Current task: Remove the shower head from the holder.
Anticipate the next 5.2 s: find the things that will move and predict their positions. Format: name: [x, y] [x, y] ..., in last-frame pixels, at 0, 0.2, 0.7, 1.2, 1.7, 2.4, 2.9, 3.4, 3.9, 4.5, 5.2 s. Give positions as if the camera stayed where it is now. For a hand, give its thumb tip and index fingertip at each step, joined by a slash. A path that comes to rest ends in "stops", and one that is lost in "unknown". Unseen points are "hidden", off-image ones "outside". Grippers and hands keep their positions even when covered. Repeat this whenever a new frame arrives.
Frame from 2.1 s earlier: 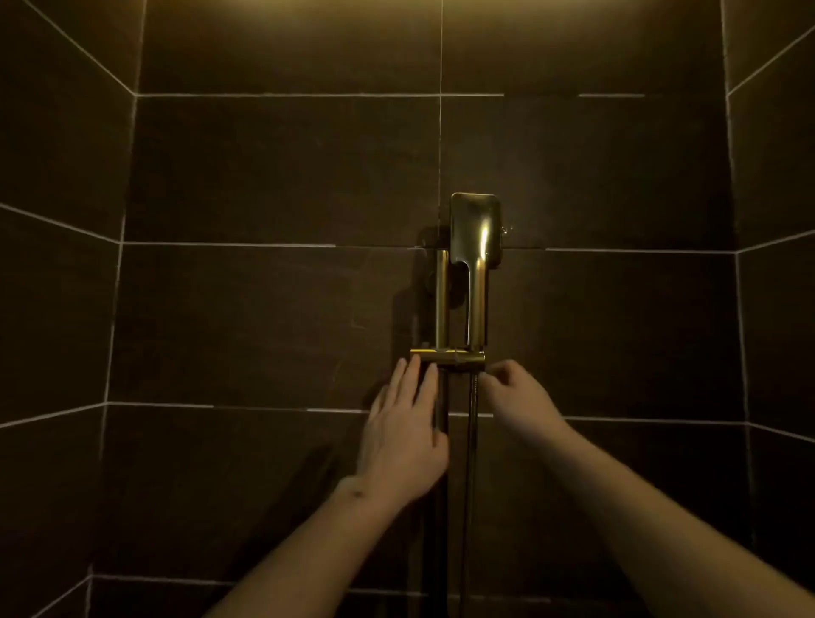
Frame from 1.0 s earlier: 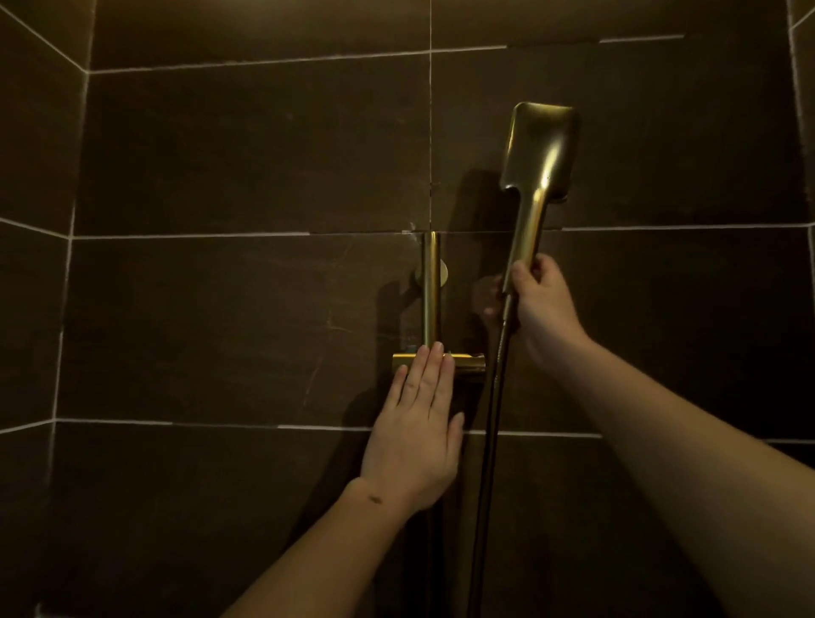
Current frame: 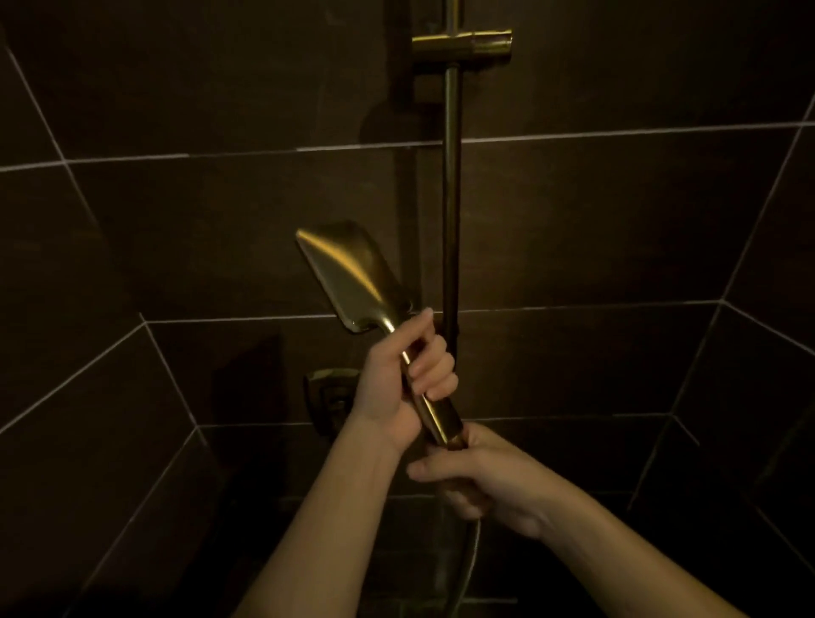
gold handheld shower head: [369, 306] [310, 363] [396, 386] [444, 381] [497, 369] [386, 382] [412, 365] [476, 359] [467, 333] [537, 357] [573, 336]
metal shower hose: [469, 561] [464, 617] outside outside outside outside [524, 615] outside [528, 616] outside outside
left hand: [438, 317]/[430, 343] [419, 363]/[420, 402] [480, 371]/[463, 409] [478, 379]/[461, 426] [502, 365]/[483, 419] [468, 370]/[467, 395] [469, 348]/[441, 403] [513, 391]/[467, 429] [525, 358]/[516, 379] [531, 340]/[575, 320] [544, 343]/[540, 400]
right hand: [411, 476]/[443, 465] [388, 530]/[421, 514] [456, 510]/[463, 522] [468, 536]/[475, 539] [465, 531]/[491, 539] [477, 480]/[471, 482] [457, 523]/[473, 522] [453, 558]/[492, 561] [473, 493]/[474, 507] [481, 566]/[533, 523] [471, 513]/[474, 526]

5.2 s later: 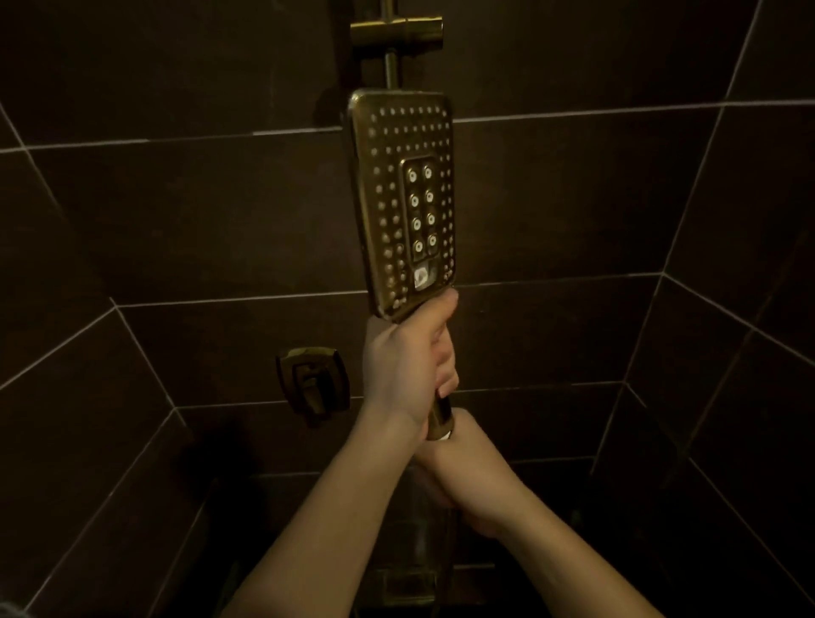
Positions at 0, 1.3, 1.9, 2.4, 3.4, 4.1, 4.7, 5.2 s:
gold handheld shower head: [419, 270] [334, 326] [373, 297] [390, 301] [346, 283] [358, 278] [361, 177] [316, 85]
metal shower hose: [450, 554] [438, 598] [466, 599] [448, 575] [440, 546] [490, 542] [482, 313] [452, 209]
left hand: [450, 297]/[438, 342] [406, 329]/[409, 353] [449, 329]/[401, 365] [439, 331]/[428, 353] [438, 317]/[430, 352] [423, 282]/[410, 338] [367, 194]/[399, 244] [374, 121]/[371, 186]
right hand: [395, 448]/[397, 460] [410, 452]/[409, 462] [402, 514]/[437, 489] [417, 457]/[418, 472] [419, 426]/[415, 441] [425, 460]/[465, 456] [475, 163]/[468, 174] outside

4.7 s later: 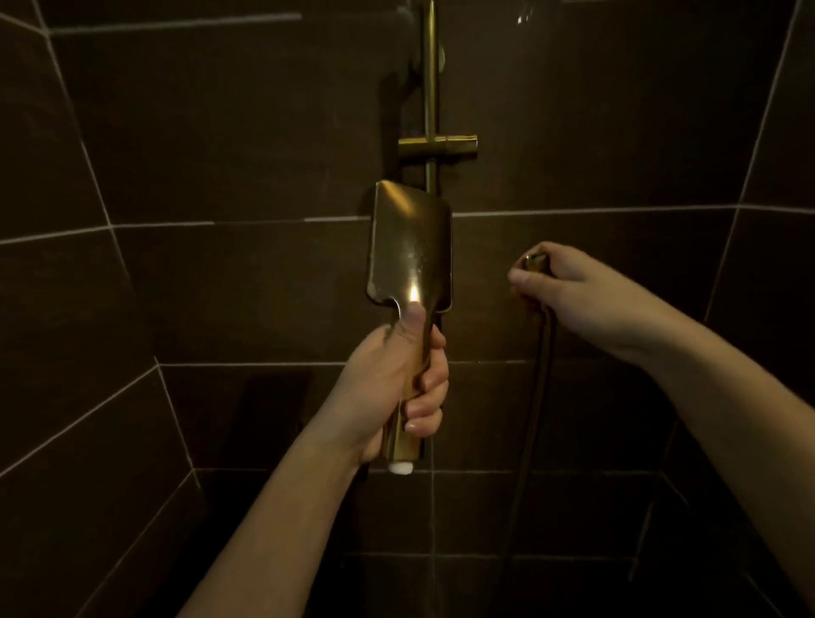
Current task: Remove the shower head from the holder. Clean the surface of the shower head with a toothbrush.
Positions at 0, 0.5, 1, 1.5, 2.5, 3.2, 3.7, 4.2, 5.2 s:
gold handheld shower head: [411, 287] [381, 218] [444, 229] [419, 225] [563, 502] outside outside outside outside
metal shower hose: [531, 440] [490, 333] [468, 287] [456, 321] [468, 481] stops
left hand: [416, 302]/[441, 344] [429, 248]/[421, 297] [456, 261]/[476, 291] [453, 267]/[444, 258] [594, 578]/[565, 592] unknown
right hand: [511, 272]/[503, 279] [495, 125]/[502, 116] [479, 109]/[487, 93] [461, 124]/[462, 123] [711, 571]/[741, 509] unknown

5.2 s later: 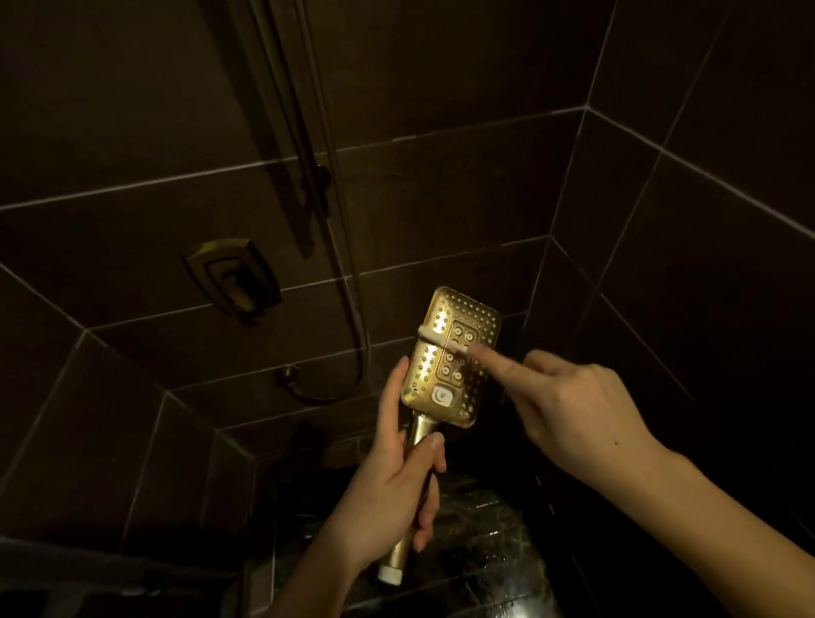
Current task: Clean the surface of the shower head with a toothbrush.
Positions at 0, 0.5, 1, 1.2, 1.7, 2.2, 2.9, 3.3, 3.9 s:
gold handheld shower head: [443, 394] [441, 396] [428, 389] [431, 396] [435, 385] [448, 406] [437, 402] [436, 404] [418, 393]
white toothbrush: [479, 354] [502, 333] [446, 410] [483, 348] [452, 413] [492, 375] [466, 395] [488, 345] [444, 350]
left hand: [443, 434]/[408, 354] [440, 435]/[404, 354] [429, 433]/[388, 355] [430, 434]/[392, 354] [438, 427]/[403, 348] [443, 441]/[415, 361] [436, 442]/[404, 357] [434, 444]/[399, 361] [422, 434]/[377, 365]
right hand: [506, 384]/[472, 336] [531, 375]/[494, 310] [481, 449]/[437, 382] [507, 389]/[482, 315] [489, 472]/[440, 392] [521, 421]/[484, 350] [503, 450]/[454, 375] [515, 390]/[481, 319] [482, 400]/[437, 327]

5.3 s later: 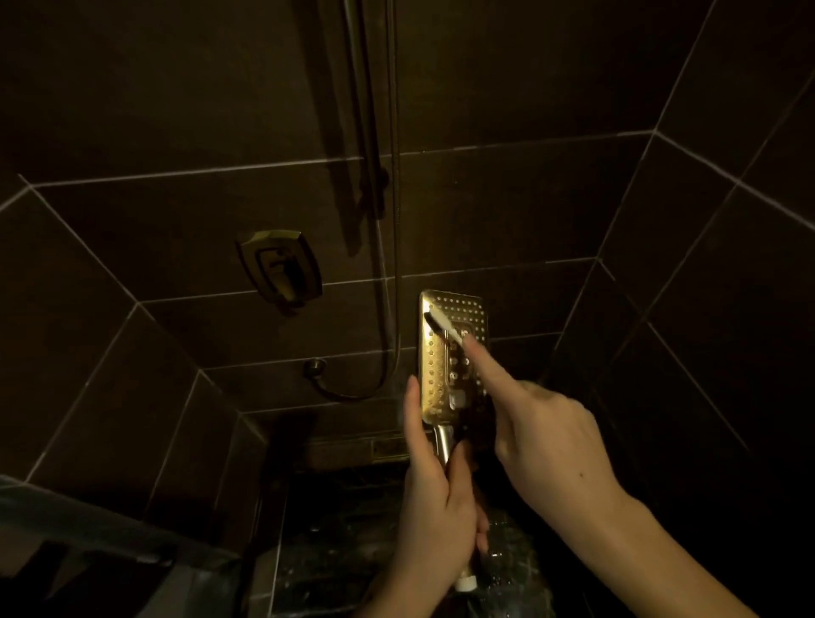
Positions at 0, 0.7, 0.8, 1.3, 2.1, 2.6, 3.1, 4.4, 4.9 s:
gold handheld shower head: [452, 395] [441, 399] [443, 400] [440, 398] [444, 398] [463, 402] [480, 408] hidden hidden
white toothbrush: [474, 350] [454, 344] [472, 324] [480, 324] [480, 381] [500, 383] [545, 333] [498, 423] [486, 415]
left hand: [471, 438]/[425, 373] [462, 441]/[407, 378] [463, 443]/[407, 379] [455, 444]/[399, 371] [439, 436]/[402, 354] [456, 436]/[431, 357] [468, 443]/[449, 363] unknown
right hand: [487, 401]/[475, 323] [471, 392]/[454, 314] [482, 376]/[470, 297] [507, 373]/[474, 300] [528, 427]/[478, 361] [545, 443]/[496, 364] [566, 386]/[545, 312] [498, 491]/[514, 412] [503, 510]/[488, 398]

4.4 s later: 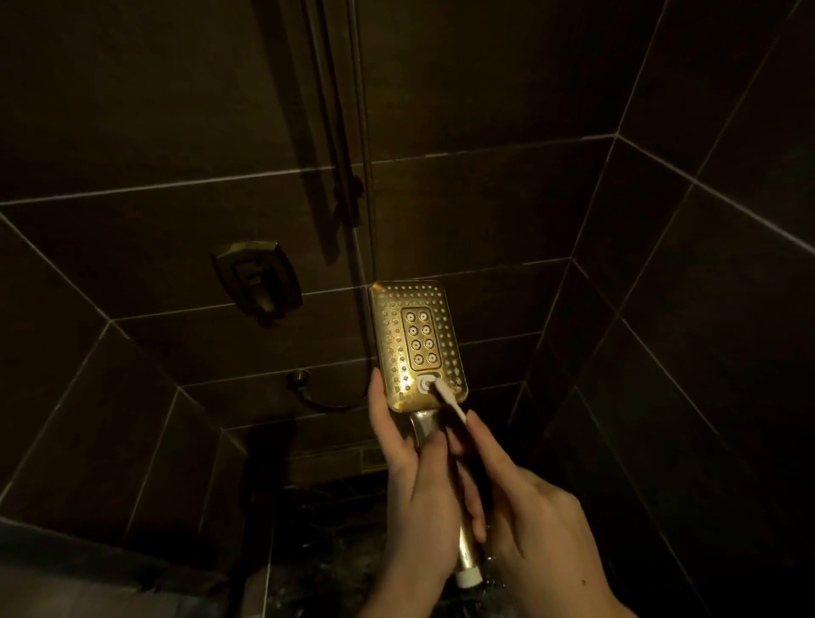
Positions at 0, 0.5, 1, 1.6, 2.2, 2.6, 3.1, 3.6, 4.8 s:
gold handheld shower head: hidden hidden [439, 377] [424, 377] [449, 379] [435, 377] [439, 370] [429, 371] [454, 367]
white toothbrush: [471, 423] [461, 416] [489, 416] [471, 402] [497, 392] [517, 356] [498, 399] [515, 349] [504, 357]
right hand: [475, 491]/[484, 411] [481, 510]/[462, 399] [517, 517]/[488, 406] [513, 498]/[474, 392] [567, 435]/[499, 366] [578, 410]/[518, 339] [570, 451]/[498, 379] [584, 394]/[515, 326] [558, 412]/[494, 337]

